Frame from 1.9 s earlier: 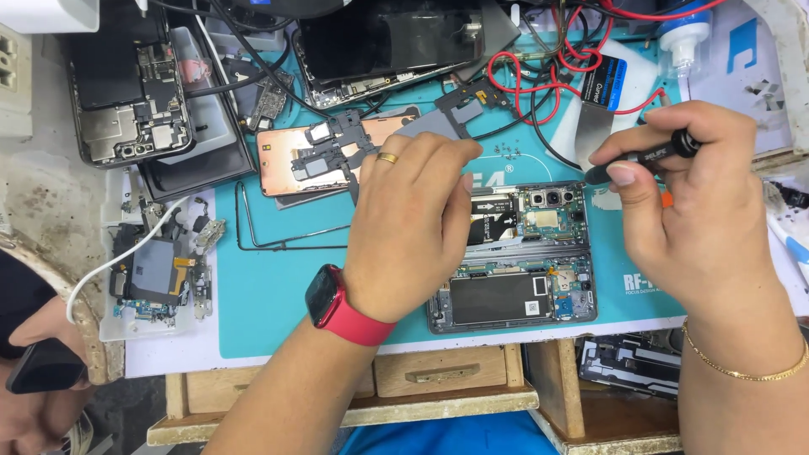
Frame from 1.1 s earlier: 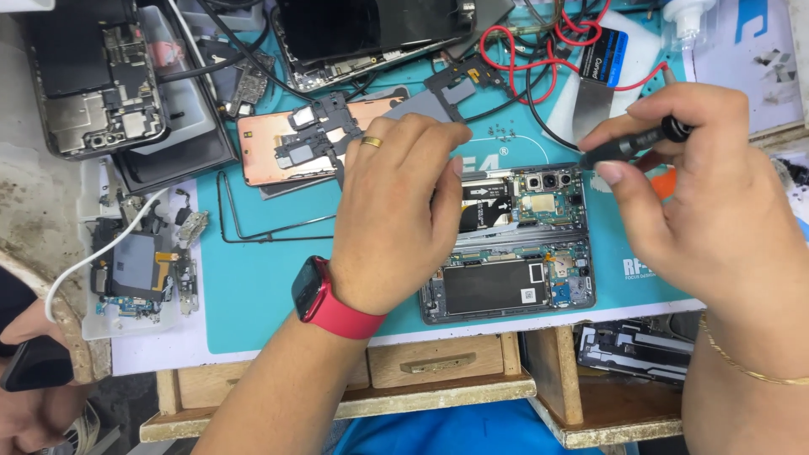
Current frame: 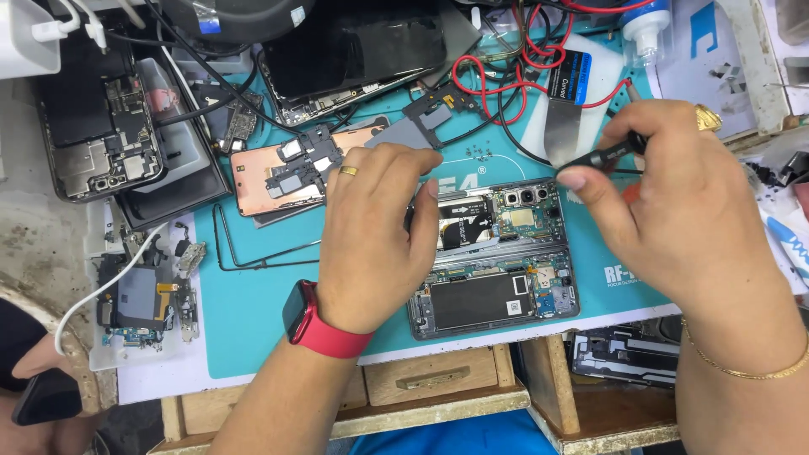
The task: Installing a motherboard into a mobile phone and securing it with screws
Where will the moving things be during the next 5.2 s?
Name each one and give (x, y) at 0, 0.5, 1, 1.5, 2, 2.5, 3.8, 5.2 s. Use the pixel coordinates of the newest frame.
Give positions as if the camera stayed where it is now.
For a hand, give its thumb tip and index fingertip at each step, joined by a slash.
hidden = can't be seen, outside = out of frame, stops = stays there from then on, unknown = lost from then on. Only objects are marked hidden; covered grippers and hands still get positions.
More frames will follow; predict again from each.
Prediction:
grey precision screwdriver: (604, 155) (605, 153) (623, 141) (609, 145) (602, 150) (534, 148) (568, 142) (614, 160)
metal pry card with black and blue label: (566, 101) (566, 101) (566, 101) (566, 101) (586, 69) (573, 74) stops
left hand: (427, 186)/(439, 169) (429, 188)/(441, 170) (428, 188)/(437, 170) (492, 138)/(503, 101) (559, 74)/(569, 53) (415, 138)/(420, 109) (551, 202)/(530, 78) (403, 240)/(419, 230)
right hand: (572, 176)/(625, 135) (570, 173)/(628, 130) (628, 148)/(661, 133) (614, 153)/(634, 132) (600, 150)/(609, 140) (533, 142)/(553, 138) (592, 131)/(602, 145) (539, 320)/(523, 305)

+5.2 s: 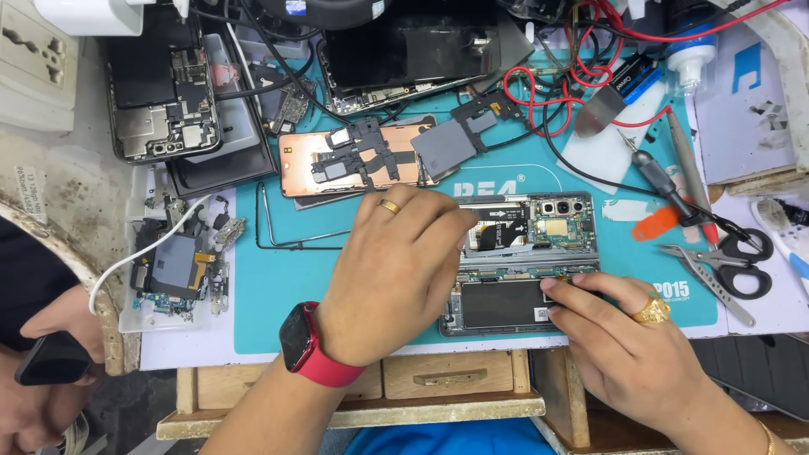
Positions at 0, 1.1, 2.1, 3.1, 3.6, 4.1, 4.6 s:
left hand: (451, 235)/(469, 227) (445, 234)/(459, 224) (451, 233)/(456, 229) (449, 243)/(449, 228) (447, 240)/(447, 228) (461, 268)/(454, 234) (463, 269)/(452, 225)
right hand: (568, 329)/(553, 313) (582, 322)/(569, 311) (586, 321)/(577, 314) (505, 334)/(514, 312) (507, 332)/(510, 313) (512, 332)/(522, 305) (495, 276)/(532, 203)

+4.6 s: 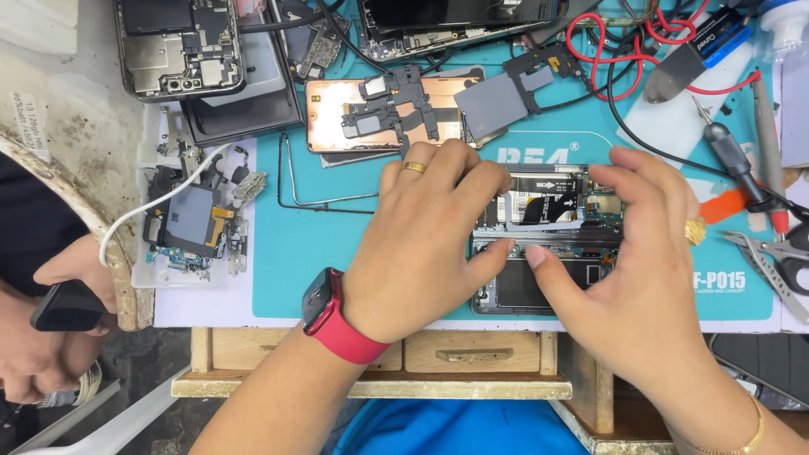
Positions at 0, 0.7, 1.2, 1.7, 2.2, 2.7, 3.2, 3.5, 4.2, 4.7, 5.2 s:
left hand: (505, 242)/(499, 193) (504, 237)/(494, 195) (508, 244)/(493, 198) stops
right hand: (540, 251)/(595, 172) (525, 246)/(552, 167) (531, 247)/(555, 172) stops

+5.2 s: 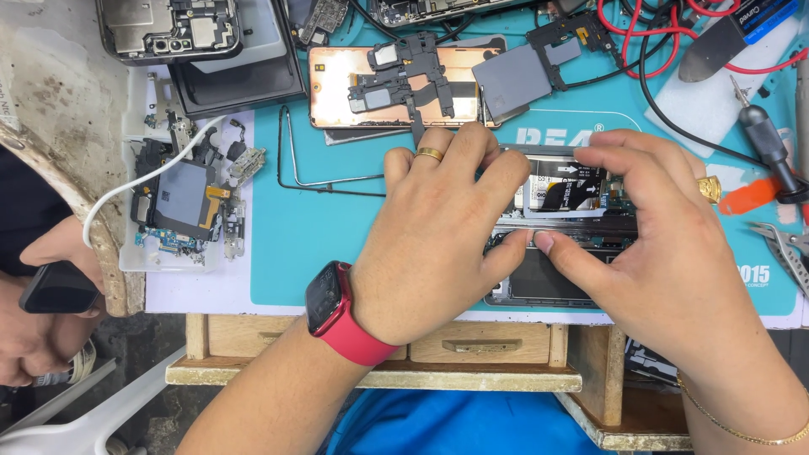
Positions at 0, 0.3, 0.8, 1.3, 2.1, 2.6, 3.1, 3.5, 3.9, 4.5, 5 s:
left hand: (525, 231)/(507, 186) (526, 231)/(507, 187) (526, 233)/(506, 188) (525, 231)/(507, 186) (521, 225)/(502, 186) (523, 216)/(528, 199) (551, 251)/(569, 239) (553, 235)/(566, 229) (549, 230)/(558, 226) (547, 230)/(556, 229) (544, 225)/(556, 221)
right hand: (546, 236)/(577, 158) (545, 237)/(579, 160) (544, 237)/(571, 161) (541, 237)/(570, 160) (541, 235)/(571, 155) (678, 189)/(697, 142) (694, 280)/(670, 275) (683, 288)/(657, 282) (672, 291)/(643, 286) (685, 302)/(662, 293) (675, 324)/(659, 317)

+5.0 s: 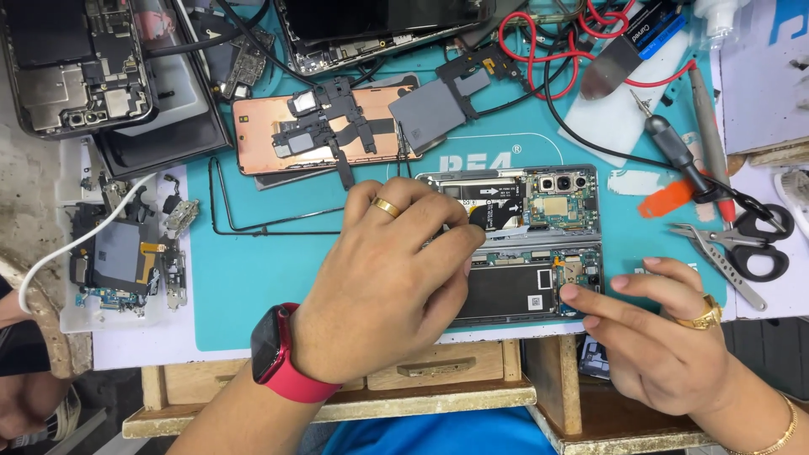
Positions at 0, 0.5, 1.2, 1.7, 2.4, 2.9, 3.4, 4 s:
left hand: (457, 252)/(466, 247) (476, 270)/(501, 248) (477, 260)/(484, 244) (473, 255)/(479, 244) (493, 217)/(508, 220) (503, 227)/(522, 227) (506, 223)/(527, 227) (511, 220)/(524, 227)
right hand: (608, 330)/(594, 325) (630, 308)/(620, 303) (600, 283)/(589, 265) (615, 273)/(606, 269) (587, 268)/(575, 269) (591, 267)/(583, 269) (591, 266)/(580, 267) (584, 266)/(575, 270)

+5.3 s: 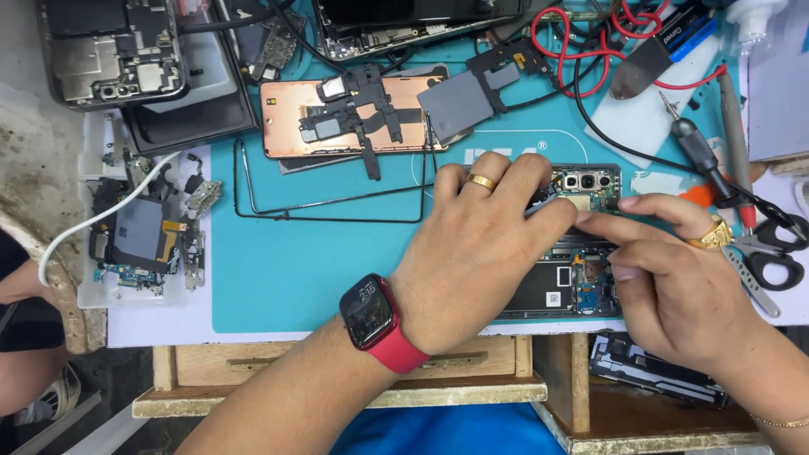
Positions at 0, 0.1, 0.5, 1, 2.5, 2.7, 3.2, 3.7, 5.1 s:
left hand: (544, 222)/(556, 215) (543, 220)/(556, 220) (544, 221)/(550, 223) (507, 205)/(561, 167) (506, 221)/(534, 215) (508, 221)/(536, 216) (510, 222)/(541, 211) (517, 219)/(537, 215) (505, 206)/(548, 194)
right hand: (622, 263)/(624, 263) (618, 267)/(617, 267) (613, 267)/(606, 263) (625, 265)/(628, 265) (576, 178)/(582, 143) (588, 183)/(592, 158) (600, 225)/(583, 195) (601, 229)/(604, 179) (610, 216)/(620, 197)

